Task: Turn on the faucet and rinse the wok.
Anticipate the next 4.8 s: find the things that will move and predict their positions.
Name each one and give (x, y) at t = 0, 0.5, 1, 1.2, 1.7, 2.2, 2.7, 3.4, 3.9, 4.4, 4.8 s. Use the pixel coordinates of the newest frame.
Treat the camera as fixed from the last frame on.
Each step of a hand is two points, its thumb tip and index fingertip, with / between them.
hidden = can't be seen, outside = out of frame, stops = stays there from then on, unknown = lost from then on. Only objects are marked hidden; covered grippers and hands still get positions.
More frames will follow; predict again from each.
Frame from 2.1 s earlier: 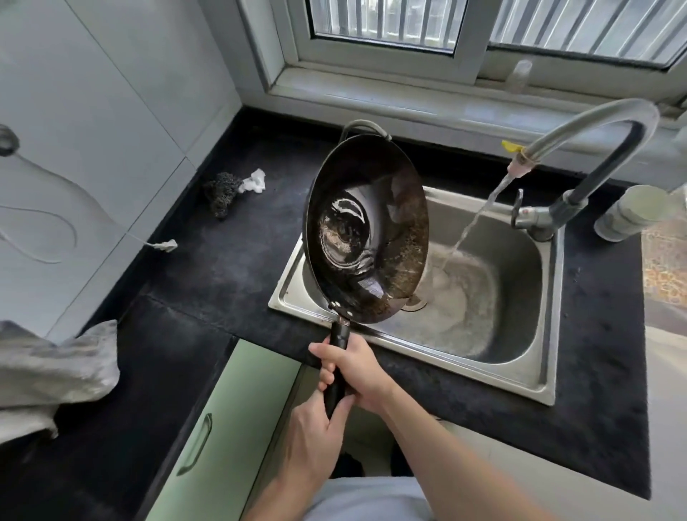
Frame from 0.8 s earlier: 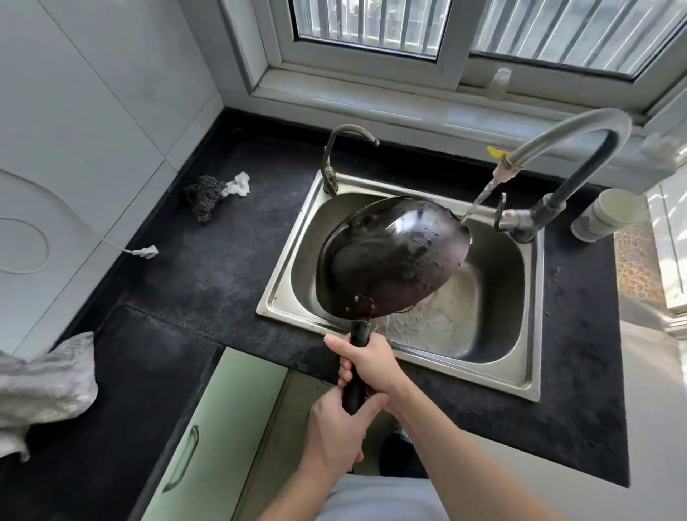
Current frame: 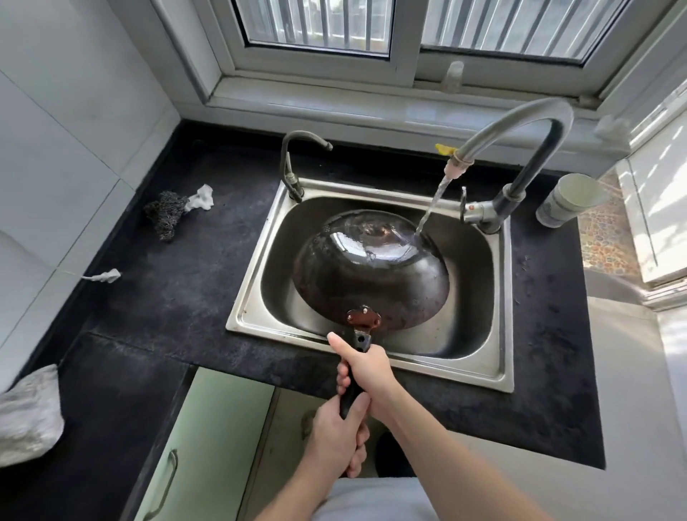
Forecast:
black wok: (371, 270) (403, 268) (424, 280) (426, 285) (381, 270) (376, 243) (392, 215) (393, 206) (368, 238) (347, 272) (366, 282)
left hand: (364, 396)/(363, 421) (396, 399)/(395, 423) (398, 411)/(392, 436) (394, 416)/(387, 443) (360, 414)/(354, 446) (369, 389)/(366, 417) (399, 352)/(401, 374) (402, 340)/(404, 363) (369, 380)/(370, 408) (333, 405)/(339, 440) (342, 407)/(342, 438)
right hand: (327, 338)/(343, 364) (359, 341)/(382, 363) (365, 352)/(385, 373) (362, 356)/(375, 376) (318, 358)/(338, 379) (321, 340)/(339, 361) (347, 309)/(372, 328) (349, 300)/(378, 320) (319, 333)/(342, 352) (310, 351)/(315, 374) (331, 343)/(347, 381)

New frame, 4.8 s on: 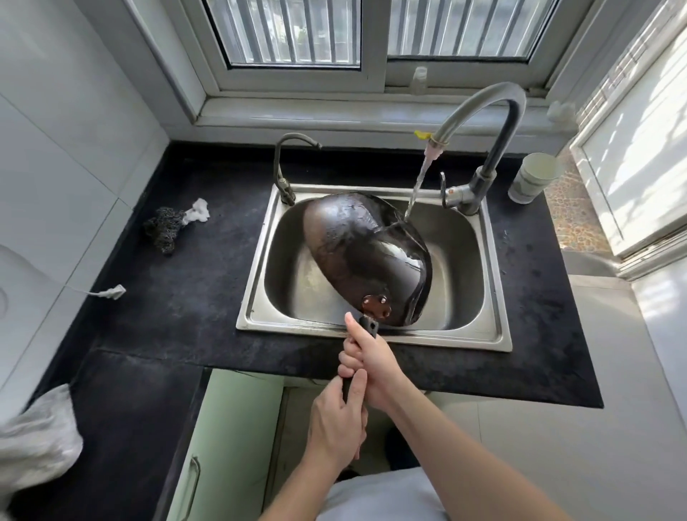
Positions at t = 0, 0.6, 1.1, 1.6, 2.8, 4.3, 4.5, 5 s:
black wok: (368, 259) (417, 244) (434, 248) (424, 246) (395, 250) (381, 249) stops
left hand: (361, 372)/(364, 402) (384, 362)/(381, 370) (397, 355)/(398, 385) (401, 361)/(406, 380) (409, 364)/(411, 380) (391, 371)/(392, 388) (397, 367)/(397, 387) (397, 364)/(392, 387)
right hand: (342, 319)/(361, 351) (365, 316)/(379, 330) (383, 321)/(401, 339) (378, 325)/(397, 340) (370, 333)/(380, 339) (365, 349)/(375, 356) (384, 331)/(392, 342) (442, 188)/(453, 191)

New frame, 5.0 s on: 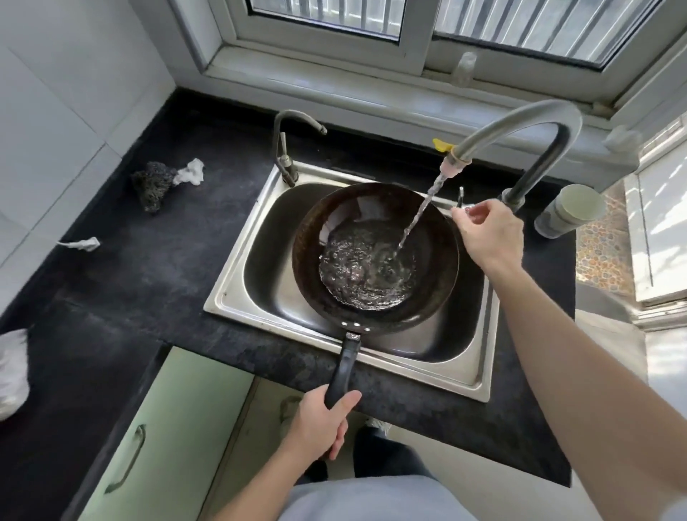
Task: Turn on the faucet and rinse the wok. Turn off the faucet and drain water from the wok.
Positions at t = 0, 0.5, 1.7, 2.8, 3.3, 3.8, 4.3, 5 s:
black wok: (376, 258) (376, 257) (376, 258) (362, 271) (346, 274) (328, 270) (339, 277) (323, 256)
left hand: (357, 393)/(346, 415) (356, 393)/(344, 414) (356, 395)/(345, 413) (350, 414)/(342, 426) (336, 431)/(320, 445) (311, 430)/(296, 454) (324, 434)/(303, 461) (320, 405)/(300, 439)
right hand: (455, 208)/(469, 213) (477, 194)/(476, 218) (470, 217)/(471, 245) (313, 372)/(323, 381) (298, 363)/(311, 375) (281, 367)/(292, 377) (289, 374)/(301, 382) (281, 356)/(294, 361)

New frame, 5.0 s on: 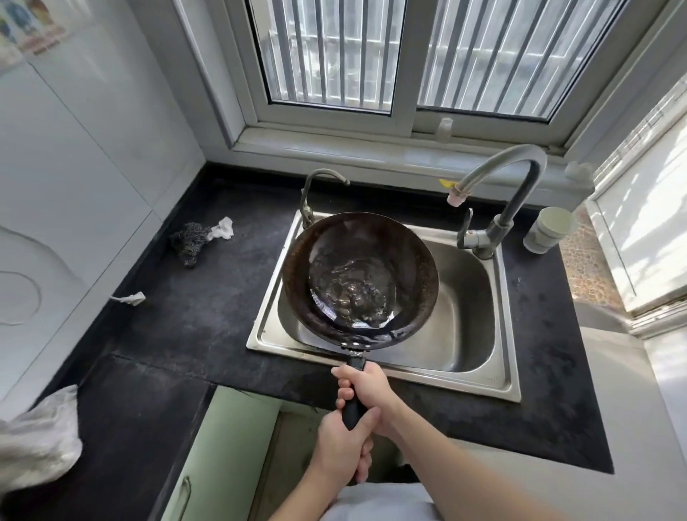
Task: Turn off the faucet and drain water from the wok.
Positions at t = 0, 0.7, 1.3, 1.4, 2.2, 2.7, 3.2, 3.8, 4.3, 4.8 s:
black wok: (361, 280) (372, 273) (395, 284) (392, 278) (381, 301) (371, 310) (363, 306) (362, 283) (366, 273) (381, 289)
left hand: (376, 414)/(364, 446) (382, 403)/(369, 431) (399, 413)/(385, 437) (396, 407)/(383, 433) (378, 451)/(363, 480) (363, 457)/(349, 481) (353, 433)/(351, 469) (380, 432)/(371, 459) (392, 431)/(375, 461) (386, 434)/(367, 482)
right hand: (331, 376)/(346, 377) (339, 365)/(352, 364) (357, 373)/(370, 374) (354, 369)/(363, 369) (334, 398)/(352, 405) (316, 401)/(337, 415) (317, 399)/(336, 412) (315, 392)/(338, 387) (321, 375)/(348, 386) (322, 378)/(350, 388)

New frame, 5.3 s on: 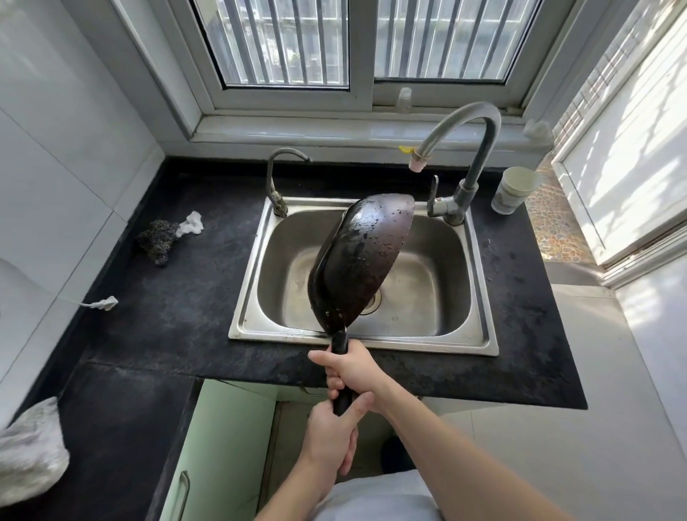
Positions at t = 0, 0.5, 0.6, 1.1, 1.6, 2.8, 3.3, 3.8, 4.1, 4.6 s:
black wok: (360, 260) (357, 259) (355, 257) (356, 260) (356, 259) (358, 257) (356, 254) (336, 271) (335, 274) (341, 275)
left hand: (368, 398)/(355, 436) (365, 399)/(348, 438) (363, 398)/(346, 437) (363, 396)/(342, 436) (365, 398)/(347, 430) (364, 394)/(357, 408) (367, 394)/(364, 408) (366, 410)/(355, 421) (355, 415)/(346, 434) (341, 396)/(349, 425)
right hand: (309, 357)/(332, 361) (307, 356)/(329, 358) (305, 357)/(328, 358) (305, 355)/(329, 357) (310, 356)/(331, 359) (315, 353)/(337, 354) (319, 353)/(338, 358) (312, 368)/(329, 369) (306, 377)/(327, 382) (313, 377)/(328, 388)

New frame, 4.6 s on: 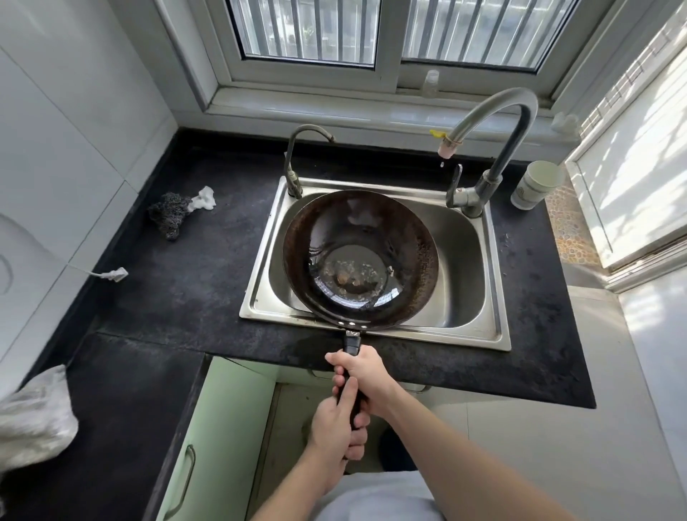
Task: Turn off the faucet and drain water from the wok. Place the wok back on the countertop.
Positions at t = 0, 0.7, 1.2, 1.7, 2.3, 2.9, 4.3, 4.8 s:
black wok: (361, 260) (359, 273) (332, 409) outside hidden hidden hidden hidden
left hand: (356, 381)/(363, 410) (372, 412)/(384, 448) outside outside unknown
right hand: (327, 361)/(343, 373) (339, 397)/(362, 408) outside outside unknown

